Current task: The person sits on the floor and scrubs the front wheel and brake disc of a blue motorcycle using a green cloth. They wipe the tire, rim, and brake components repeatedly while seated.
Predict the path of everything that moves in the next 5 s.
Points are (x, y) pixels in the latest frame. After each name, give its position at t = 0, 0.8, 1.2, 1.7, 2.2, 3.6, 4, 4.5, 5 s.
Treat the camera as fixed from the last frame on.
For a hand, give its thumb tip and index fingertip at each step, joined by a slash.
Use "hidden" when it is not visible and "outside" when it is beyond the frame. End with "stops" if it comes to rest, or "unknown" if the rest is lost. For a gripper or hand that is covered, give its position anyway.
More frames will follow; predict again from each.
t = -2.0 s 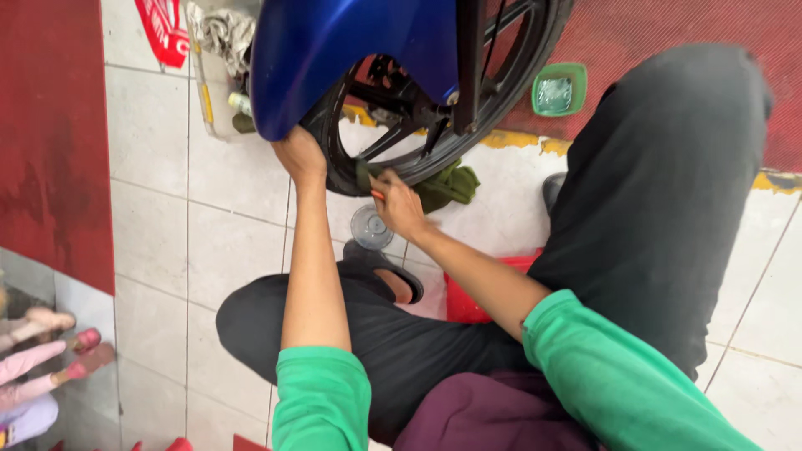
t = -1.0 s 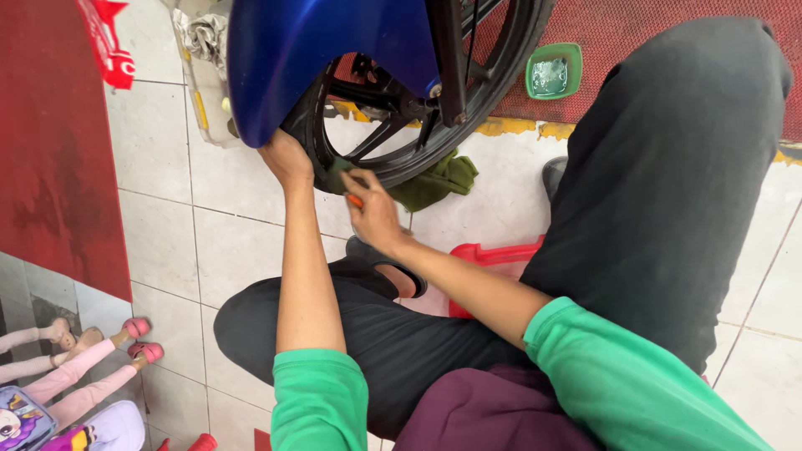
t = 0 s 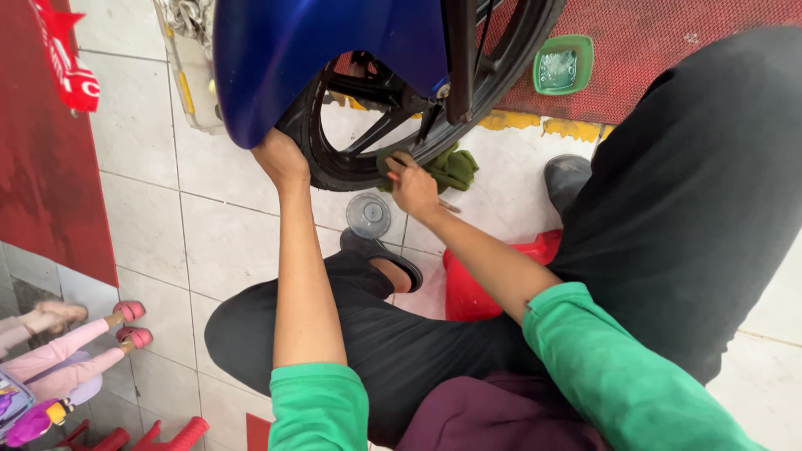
orange brush wrapped in green cloth: (390, 169) (393, 170) (380, 173) (352, 165) (415, 163) (477, 123) (462, 133) (400, 170) (394, 167)
black motorcycle front wheel: (416, 90) (421, 83) (419, 86) (418, 85) (424, 82) stops
left hand: (254, 111)/(262, 98) (264, 108)/(270, 96) (263, 110)/(270, 97) (261, 106)/(265, 94) (266, 109)/(274, 96) (278, 102)/(281, 88) stops
right hand: (400, 161)/(395, 147) (392, 175)/(394, 161) (393, 178)/(385, 158) (358, 176)/(349, 156) (420, 178)/(428, 176) (488, 102)/(486, 91) (464, 130)/(454, 121) (406, 184)/(388, 152) (385, 166)/(389, 153)

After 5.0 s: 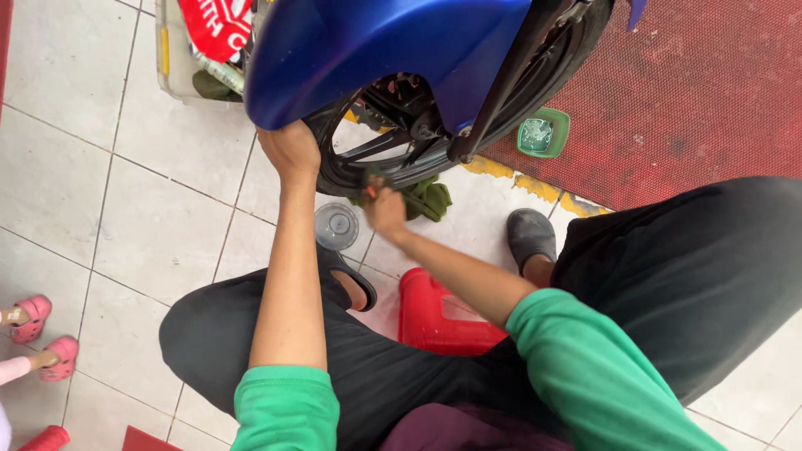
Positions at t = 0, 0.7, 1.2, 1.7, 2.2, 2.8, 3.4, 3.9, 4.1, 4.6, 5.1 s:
orange brush wrapped in green cloth: (372, 187) (352, 176) (411, 129) (501, 193) (515, 201) (496, 211) (555, 120) (547, 125) (565, 118) (432, 130) (454, 162)
black motorcycle front wheel: (432, 115) (436, 113) (442, 92) (430, 89) (433, 89) (430, 92) (435, 114) (430, 113) (435, 104) (445, 98) (447, 93)
left hand: (284, 98)/(292, 88) (289, 94)/(291, 85) (309, 79)/(312, 79) (285, 107)/(301, 94) (297, 135)/(313, 118) (276, 108)/(296, 95) (304, 80)/(299, 74) (301, 89)/(296, 77) (299, 74)/(296, 57) (343, 101)/(341, 98) (337, 88)/(338, 83)
right hand: (364, 184)/(370, 172) (346, 178)/(360, 186) (401, 136)/(410, 127) (499, 195)/(505, 191) (511, 206)/(513, 187) (494, 219)/(497, 206) (560, 108)/(573, 117) (554, 108)/(566, 117) (572, 107)/(574, 114) (420, 141)/(423, 128) (444, 161)/(451, 167)

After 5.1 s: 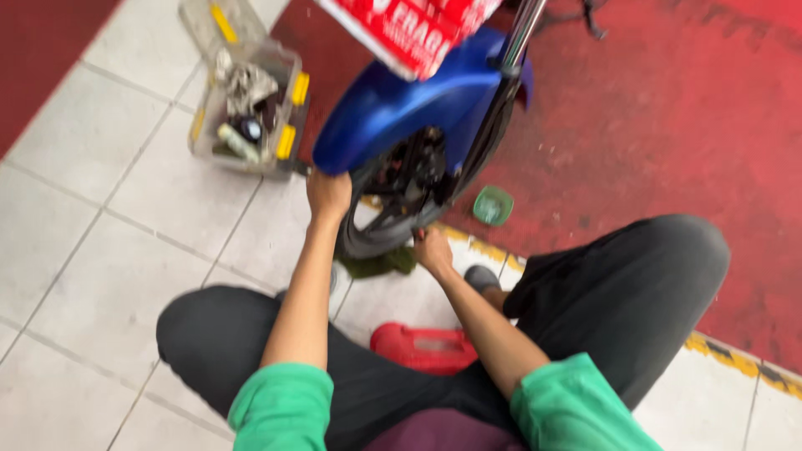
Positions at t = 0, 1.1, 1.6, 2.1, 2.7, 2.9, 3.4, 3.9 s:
orange brush wrapped in green cloth: (421, 231) (399, 216) (345, 251) (345, 242) (387, 171) (351, 210) (376, 179) (342, 234)
black motorcycle front wheel: (419, 170) (415, 183) stops
left hand: (340, 160)/(339, 159) (324, 160)/(324, 157) (312, 172)/(312, 166) (304, 171)/(306, 165) (313, 165)/(314, 157) (313, 162)/(313, 151) (310, 166)/(308, 161) (308, 163)/(308, 160)
right hand: (413, 228)/(418, 235) (385, 207)/(385, 214) (342, 257)/(343, 250) (342, 244)/(348, 251) (372, 181)/(367, 193) (351, 196)/(355, 185) (365, 192)/(366, 180) (343, 236)/(342, 221)

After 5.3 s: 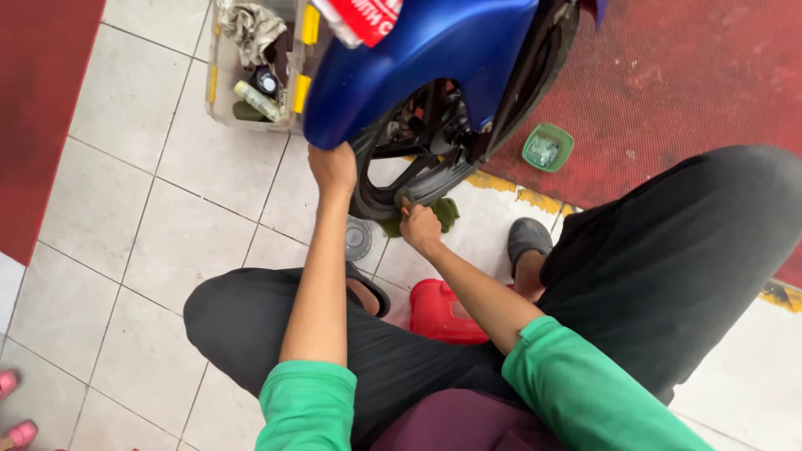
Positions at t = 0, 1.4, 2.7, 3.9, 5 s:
orange brush wrapped in green cloth: (403, 204) (396, 204) (391, 196) (420, 202) (406, 204)
left hand: (335, 123)/(338, 122) (332, 124)/(335, 121) (349, 114)/(350, 113) (327, 130)/(327, 121) (324, 129)/(326, 121)
right hand: (405, 200)/(415, 204) (385, 204)/(391, 199) (386, 197)/(389, 183) (404, 198)/(422, 204) (399, 204)/(405, 205)

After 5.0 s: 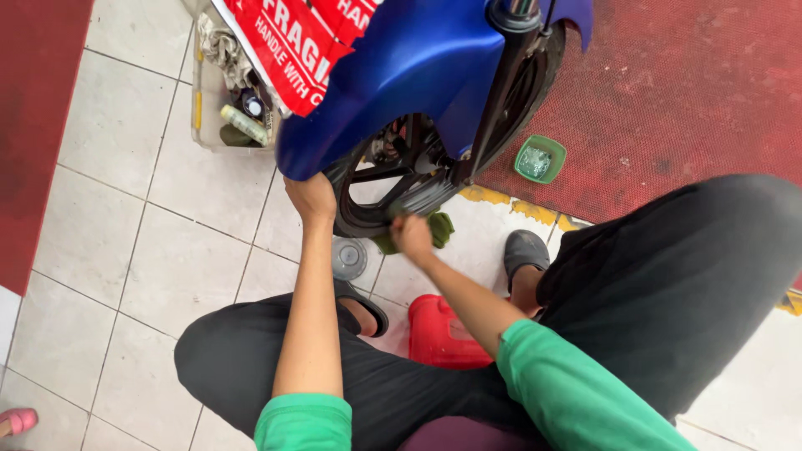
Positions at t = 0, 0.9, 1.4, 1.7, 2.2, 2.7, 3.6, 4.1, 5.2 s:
orange brush wrapped in green cloth: (397, 220) (368, 191) (410, 185) (424, 182) (433, 165) (434, 154) (430, 140) (422, 158) (431, 222)
black motorcycle front wheel: (432, 153) (435, 145) (435, 143) (436, 141) (433, 133) (430, 135) (433, 136) (430, 135) (416, 143)
left hand: (308, 153)/(310, 144) (311, 145)/(315, 141) (313, 145)/(317, 138) (316, 137)/(321, 144) (320, 132)/(324, 135) (307, 141)/(318, 142) (308, 142)/(319, 142) (305, 141)/(317, 139) (278, 156)/(301, 145)
right hand: (390, 220)/(396, 221) (362, 204)/(362, 190) (402, 190)/(410, 176) (413, 190)/(425, 185) (426, 163)/(434, 142) (433, 165)/(440, 136) (416, 148)/(419, 142) (407, 152)/(411, 155) (437, 211)/(425, 213)

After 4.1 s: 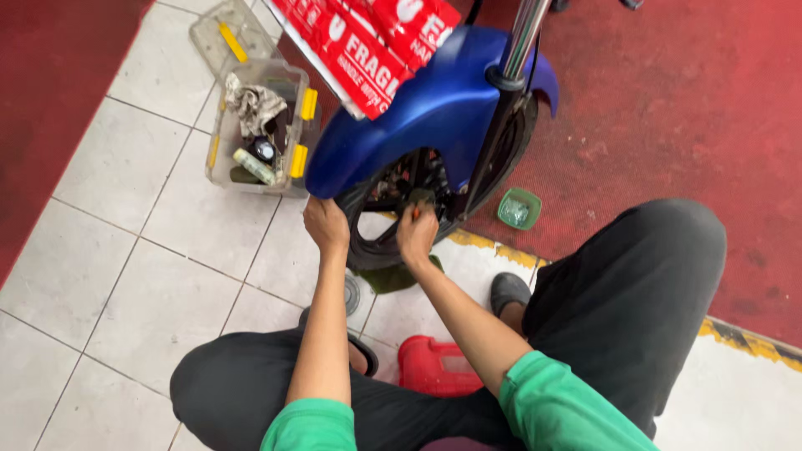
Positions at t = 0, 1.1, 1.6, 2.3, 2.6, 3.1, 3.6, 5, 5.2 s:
orange brush wrapped in green cloth: (420, 204) (424, 264) (371, 266) (403, 242) (422, 225) (402, 272) (396, 258) (388, 272) (411, 263)
black motorcycle front wheel: (429, 184) (413, 192) (425, 202) (426, 198) (431, 198) (429, 196) (427, 201) (428, 205) (429, 208)
left hand: (321, 182)/(328, 182) (291, 196)/(312, 188) (302, 228)/(321, 215) (306, 227)/(328, 218) (308, 226)/(330, 220) (308, 220)/(331, 215) (303, 225)/(324, 213) (304, 230)/(326, 217) (304, 235)/(326, 221)
right hand: (407, 198)/(410, 201) (430, 254)/(419, 255) (365, 270)/(373, 254) (401, 239)/(406, 222) (410, 244)/(405, 218) (400, 265)/(401, 261) (382, 259)/(391, 262) (377, 268)/(384, 275) (405, 251)/(413, 259)

